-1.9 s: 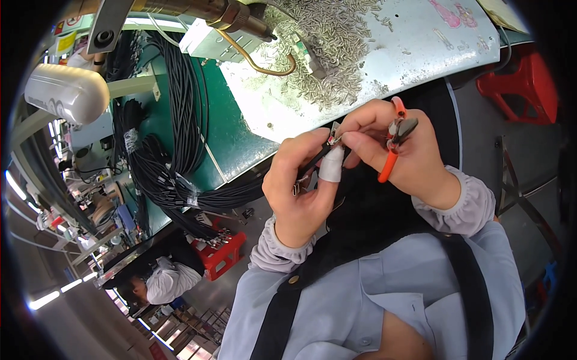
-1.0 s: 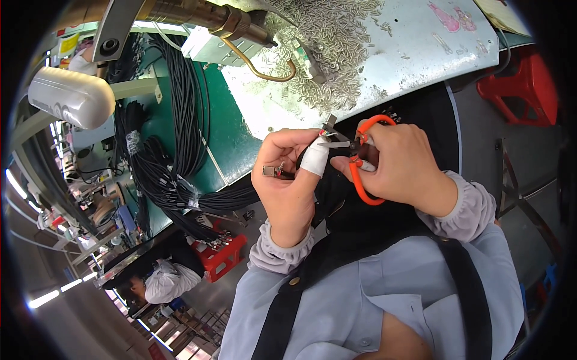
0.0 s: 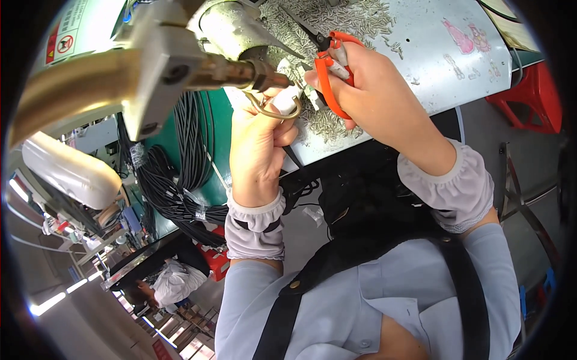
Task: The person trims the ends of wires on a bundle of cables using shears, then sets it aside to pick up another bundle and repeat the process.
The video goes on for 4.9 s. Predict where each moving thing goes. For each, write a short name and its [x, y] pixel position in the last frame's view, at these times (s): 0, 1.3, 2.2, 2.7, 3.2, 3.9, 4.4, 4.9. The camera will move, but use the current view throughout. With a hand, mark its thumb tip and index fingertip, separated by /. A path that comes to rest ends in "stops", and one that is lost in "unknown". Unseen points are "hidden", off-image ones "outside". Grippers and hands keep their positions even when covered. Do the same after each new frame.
orange-handled shears: [328, 59] [375, 133] [394, 146] [380, 196] [365, 182] [368, 172] [373, 173] [331, 56]
black cable with metal connector: [298, 90] [347, 156] [340, 158] [326, 165] [334, 158] [329, 163] [320, 138] [301, 88]
left hand: [286, 93]/[282, 94] [341, 167]/[351, 154] [331, 179]/[327, 155] [321, 173]/[318, 158] [330, 170]/[322, 155] [323, 180]/[311, 161] [308, 148]/[305, 134] [286, 94]/[291, 89]
right hand: [317, 76]/[324, 76] [369, 126]/[369, 113] [353, 145]/[355, 134] [351, 166]/[346, 162] [347, 156]/[347, 151] [355, 186]/[375, 166] [348, 180]/[367, 179] [320, 75]/[325, 83]

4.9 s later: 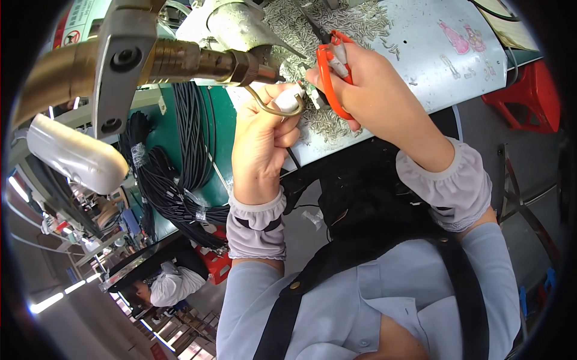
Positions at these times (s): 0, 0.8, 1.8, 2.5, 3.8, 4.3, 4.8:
orange-handled shears: [330, 58] [327, 66] [356, 154] [372, 133] [319, 63] [362, 95] [459, 108]
black cable with metal connector: [301, 88] [300, 89] [298, 173] [320, 151] [297, 91] [314, 122] hidden
left hand: [286, 95]/[291, 89] [286, 101]/[290, 97] [313, 178]/[306, 158] [315, 166]/[306, 145] [289, 99]/[284, 98] [300, 139]/[301, 125] [219, 134]/[215, 120]
right hand: [319, 75]/[324, 84] [313, 78]/[326, 84] [363, 154]/[370, 140] [335, 144]/[344, 153] [313, 78]/[331, 82] [332, 110]/[342, 119] [426, 85]/[429, 108]

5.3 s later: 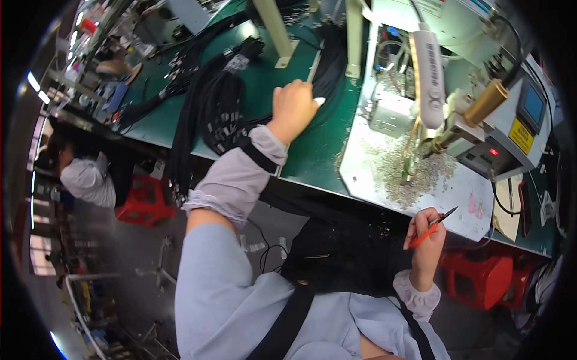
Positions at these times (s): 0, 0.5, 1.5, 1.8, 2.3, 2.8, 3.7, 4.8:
orange-handled shears: [430, 229] [367, 242] [436, 254] [415, 239] [407, 258] [321, 254] [134, 125] [292, 161]
tied bundle of black cables: [219, 99] [219, 99] [206, 111] [186, 120] [194, 228] [221, 232] [124, 110] [131, 110]
tied bundle of black cables: [326, 81] [326, 81] [326, 81] [326, 81] [326, 81] [326, 81] [326, 81] [224, 196]
left hand: [315, 104]/[305, 92] [206, 123]/[199, 114] [183, 171]/[170, 168] [149, 149]/[131, 153] [198, 260]/[190, 259] [225, 263]/[225, 259] [129, 128]/[128, 132] [207, 174]/[211, 172]
right hand: [421, 213]/[415, 222] [345, 240]/[346, 231] [399, 260]/[402, 219] [392, 251]/[394, 217] [385, 270]/[382, 238] [306, 267]/[299, 245] [121, 126]/[127, 128] [280, 160]/[284, 155]

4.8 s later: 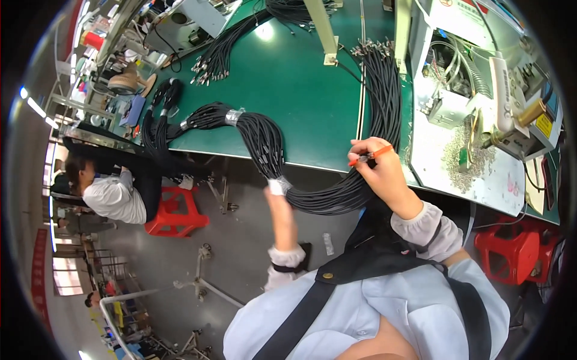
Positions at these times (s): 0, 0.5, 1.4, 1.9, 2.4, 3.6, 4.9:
orange-handled shears: [368, 157] [394, 162] [391, 153] [397, 145] [360, 116] [400, 186] [471, 218]
tied bundle of black cables: [302, 198] [378, 126] [397, 112] [381, 109] [445, 42] [389, 164] [482, 247]
left hand: [266, 177]/[268, 175] [331, 127]/[316, 112] [359, 69]/[367, 72] [375, 57]/[372, 54] [299, 13]/[329, 18] [401, 157]/[405, 143] [451, 224]/[454, 208]
right hand: [356, 156]/[360, 151] [377, 154]/[383, 154] [375, 146]/[379, 140] [377, 134]/[385, 128] [349, 116]/[356, 118] [381, 189]/[383, 187] [455, 220]/[454, 214]

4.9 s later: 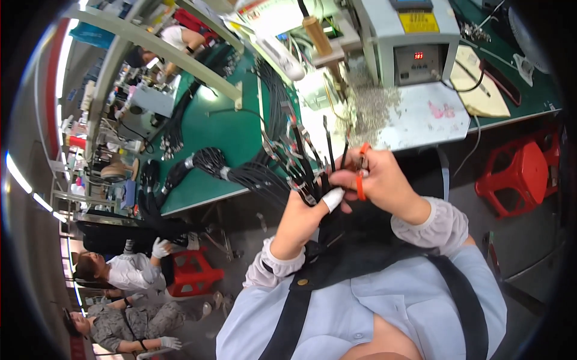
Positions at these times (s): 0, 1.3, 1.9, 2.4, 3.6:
orange-handled shears: [362, 169] [381, 195] [425, 162] [392, 167] [374, 156]
tied bundle of black cables: [302, 189] [328, 200] [278, 169] [283, 173] [318, 184]
left hand: [340, 186]/[343, 170] [376, 184]/[377, 171] [301, 150]/[301, 148] [315, 157]/[318, 147] [351, 172]/[347, 164]
right hand: [338, 180]/[337, 175] [374, 198]/[357, 162] [401, 157]/[397, 142] [372, 162]/[366, 154] [359, 155]/[369, 169]

